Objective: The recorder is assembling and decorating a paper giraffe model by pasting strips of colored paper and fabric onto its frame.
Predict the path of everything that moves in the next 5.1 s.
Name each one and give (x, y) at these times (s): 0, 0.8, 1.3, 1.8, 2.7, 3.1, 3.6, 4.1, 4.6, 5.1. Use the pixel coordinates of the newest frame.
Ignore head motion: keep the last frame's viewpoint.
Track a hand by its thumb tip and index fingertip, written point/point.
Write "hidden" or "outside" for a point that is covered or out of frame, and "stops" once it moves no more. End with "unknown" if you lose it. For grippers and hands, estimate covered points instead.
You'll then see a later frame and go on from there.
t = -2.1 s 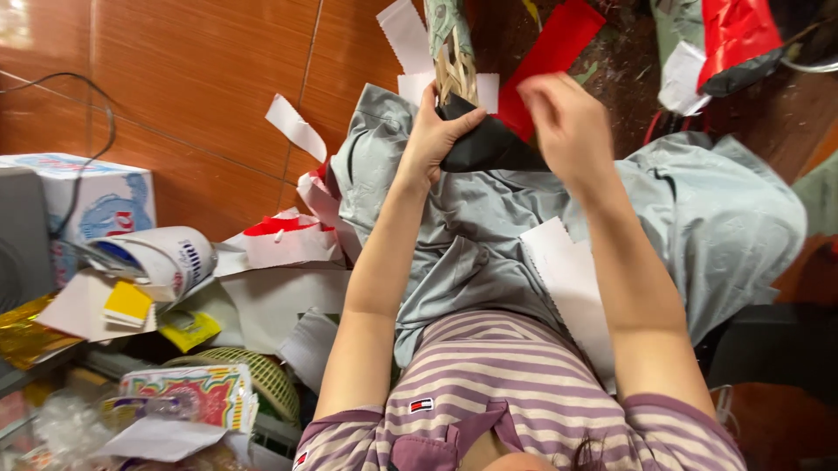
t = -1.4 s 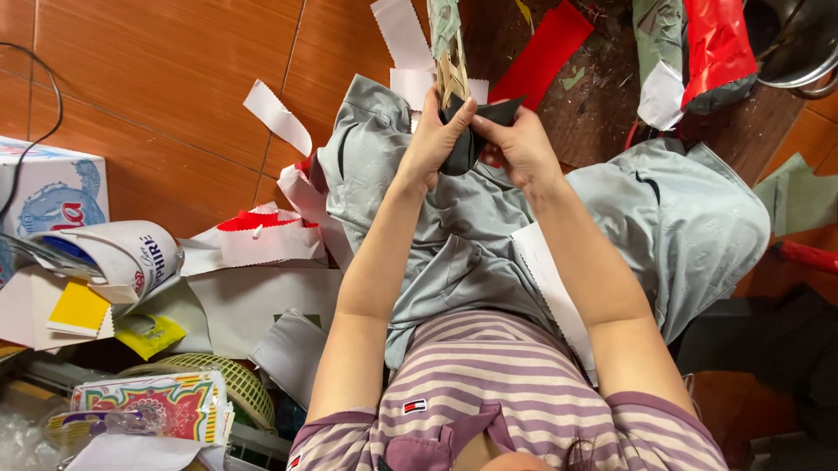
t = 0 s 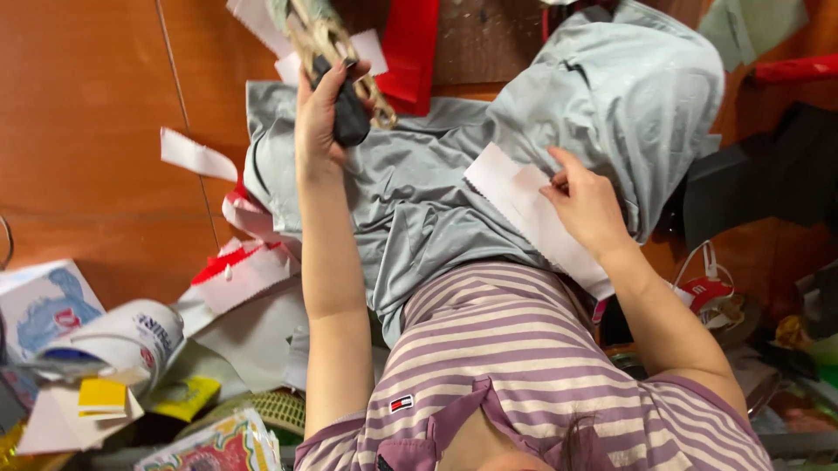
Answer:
paper-covered bamboo giraffe model: (318, 26) outside outside outside outside outside outside outside outside outside
black paper piece: (347, 115) (352, 112) (361, 114) (364, 98) (373, 101) (358, 116) (370, 115) (370, 115) hidden hidden
long red paper strip with white back: (537, 216) outside outside outside outside outside outside outside outside (469, 12)
left hand: (338, 63)/(328, 48) (348, 64)/(335, 38) (355, 67)/(342, 38) (352, 44)/(344, 33) (328, 18)/(333, 24) (274, 96)/(317, 95) (321, 86)/(331, 93) (338, 104)/(335, 109) (360, 86)/(339, 74) (365, 87)/(330, 65)
right hand: (542, 192)/(549, 150) outside outside outside (365, 87)/(348, 51) (358, 96)/(324, 85) (410, 96)/(414, 121) (392, 72)/(391, 63) (384, 77)/(382, 73) (349, 71)/(344, 84)

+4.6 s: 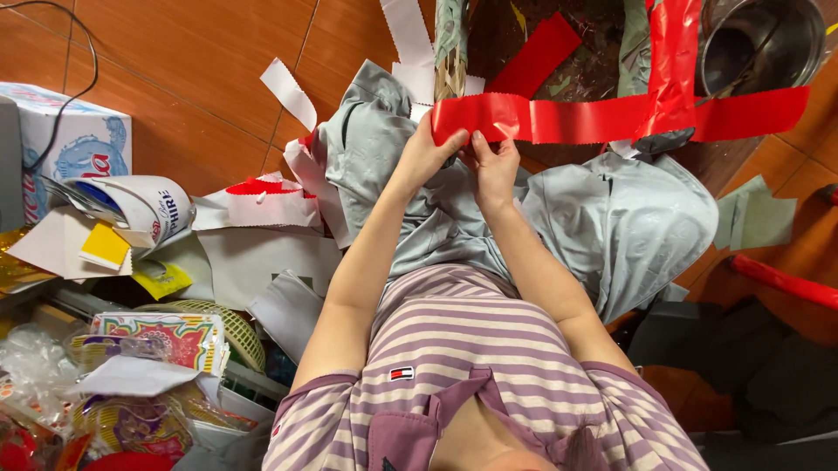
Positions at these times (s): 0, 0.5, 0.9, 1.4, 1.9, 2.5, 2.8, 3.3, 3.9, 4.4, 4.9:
paper-covered bamboo giraffe model: (450, 33) (446, 15) (451, 10) outside (467, 20) (474, 5) outside outside outside outside outside
black paper piece: hidden hidden hidden hidden (444, 170) (453, 173) (457, 179) (452, 176) (444, 185) stops
long red paper strip with white back: (609, 119) (581, 122) (555, 140) outside (482, 96) (528, 70) (517, 129) outside (491, 100) (455, 116) (486, 59)
left hand: (458, 127)/(442, 107) (460, 130)/(440, 97) (454, 139)/(418, 96) (495, 42)/(503, 16) (471, 121)/(452, 105) (471, 133)/(445, 92) (477, 149)/(432, 88) (527, 23)/outside (469, 105)/(437, 68) (474, 113)/(436, 65) (511, 29)/outside
right hand: (480, 130)/(479, 126) (456, 111)/(443, 117) (447, 103)/(440, 103) (434, 140)/(460, 109) (484, 117)/(479, 125) (455, 86)/(449, 99) (462, 80)/(452, 92) (459, 99)/(466, 92) (490, 101)/(478, 116) (468, 44)/(441, 59) (458, 78)/(467, 66)

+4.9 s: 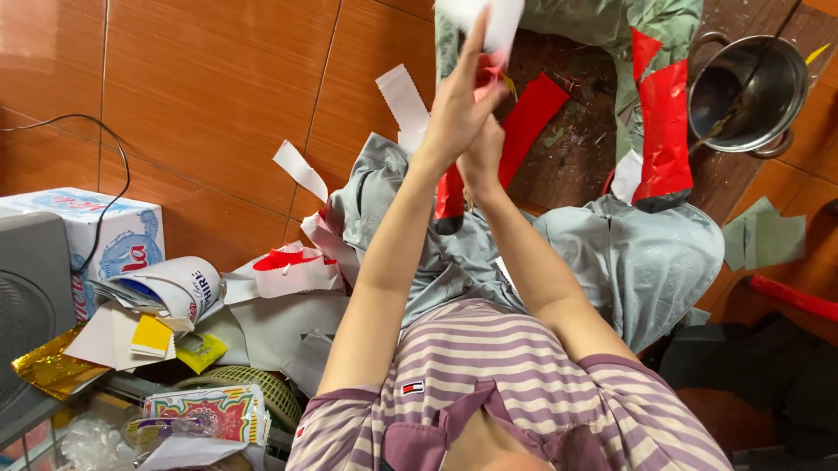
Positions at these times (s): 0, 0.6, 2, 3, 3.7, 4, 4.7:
paper-covered bamboo giraffe model: (557, 16) outside outside outside outside outside outside
black paper piece: (448, 225) (445, 218) (444, 211) (469, 226) (443, 203) (448, 207) (456, 216)
long red paper strip with white back: (471, 105) (468, 99) (458, 78) (466, 142) (440, 137) (445, 147) (449, 140)
thin glue stick: (749, 79) (749, 79) (749, 79) hidden (748, 30) (753, 41) hidden
left hand: (489, 78)/(472, 20) (466, 110)/(443, 90) (465, 71)/(434, 45) (460, 71)/(439, 31) (445, 61)/(438, 34) (451, 64)/(443, 39) (429, 59)/(434, 41)
right hand: (450, 122)/(457, 111) (486, 101)/(477, 115) (477, 70)/(471, 80) (610, 69)/(625, 52) (733, 113)/(744, 105) (721, 123)/(715, 125) (666, 159)/(652, 149)

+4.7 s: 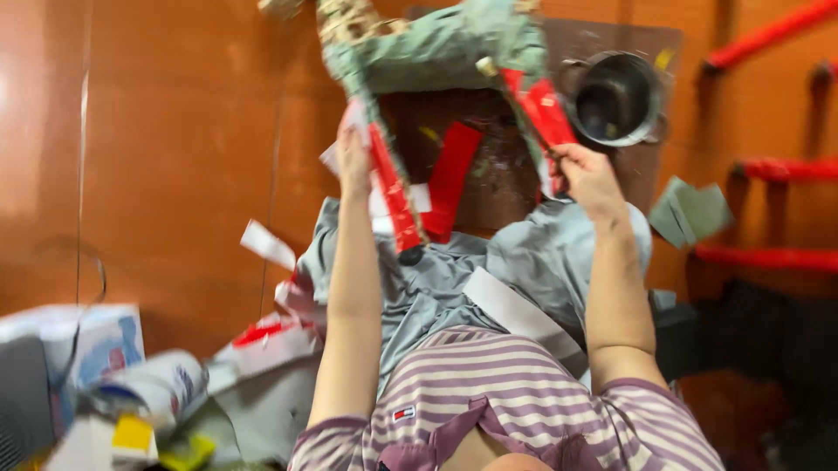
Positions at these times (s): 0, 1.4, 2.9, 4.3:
paper-covered bamboo giraffe model: (422, 55) (437, 46) (451, 53) (314, 107)
black paper piece: (411, 255) (406, 246) (416, 263) (282, 281)
long red paper strip with white back: (390, 190) (396, 168) (404, 183) (282, 215)
thin glue stick: hidden (592, 56) (624, 107) (624, 107)
left hand: (357, 127)/(359, 114) (370, 138)/(346, 86) (367, 204)/(345, 188) (424, 215)/(403, 189)
right hand: (557, 160)/(545, 155) (579, 124)/(581, 106) (388, 139)/(378, 154) outside

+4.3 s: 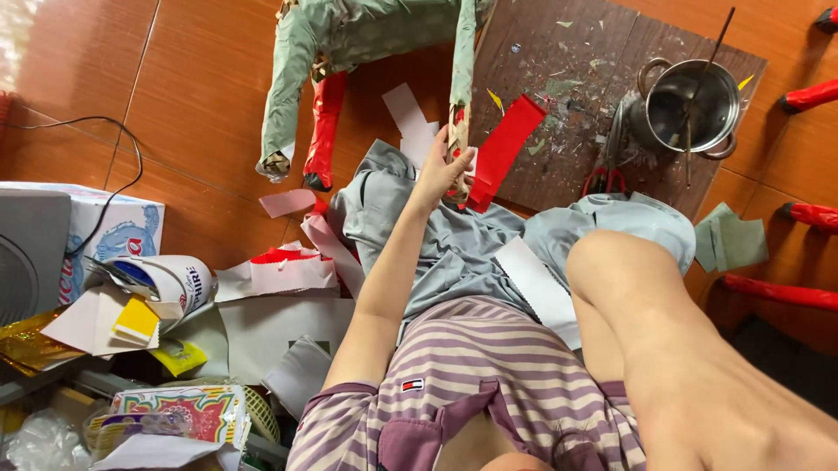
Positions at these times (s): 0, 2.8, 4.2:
paper-covered bamboo giraffe model: (380, 26) (384, 6) (384, 6)
left hand: (472, 151)/(454, 123) (378, 205)/(369, 208) (357, 188)/(354, 183)
right hand: outside/(804, 465) outside (449, 118)/(443, 105)

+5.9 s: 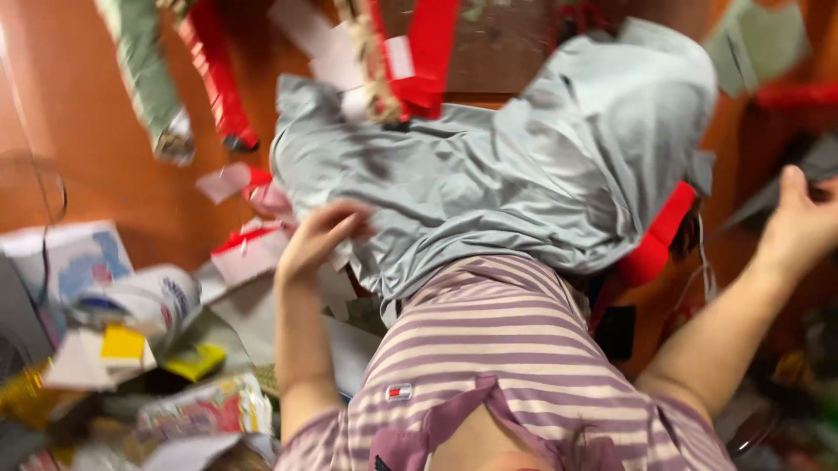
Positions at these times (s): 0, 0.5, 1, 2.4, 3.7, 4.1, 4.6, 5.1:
black paper square: (792, 186) (457, 124) (430, 148) (411, 137) (370, 93) (374, 96) (378, 95) (418, 114)
stack of black paper sheets: (812, 170) (492, 84) outside (538, 3) stops
left hand: (360, 219)/(372, 214) (421, 147)/(428, 141) (379, 176)/(385, 173) (360, 127)/(380, 116) (347, 118)/(384, 105) (390, 105)/(384, 92) (383, 85)/(363, 75) (393, 85)/(373, 57)
right hand: (771, 186)/(790, 183) (451, 152)/(463, 130) outside (442, 113)/(437, 98) (394, 114)/(397, 101) (383, 89)/(398, 87) (384, 87)/(401, 83) (402, 72)/(409, 86)

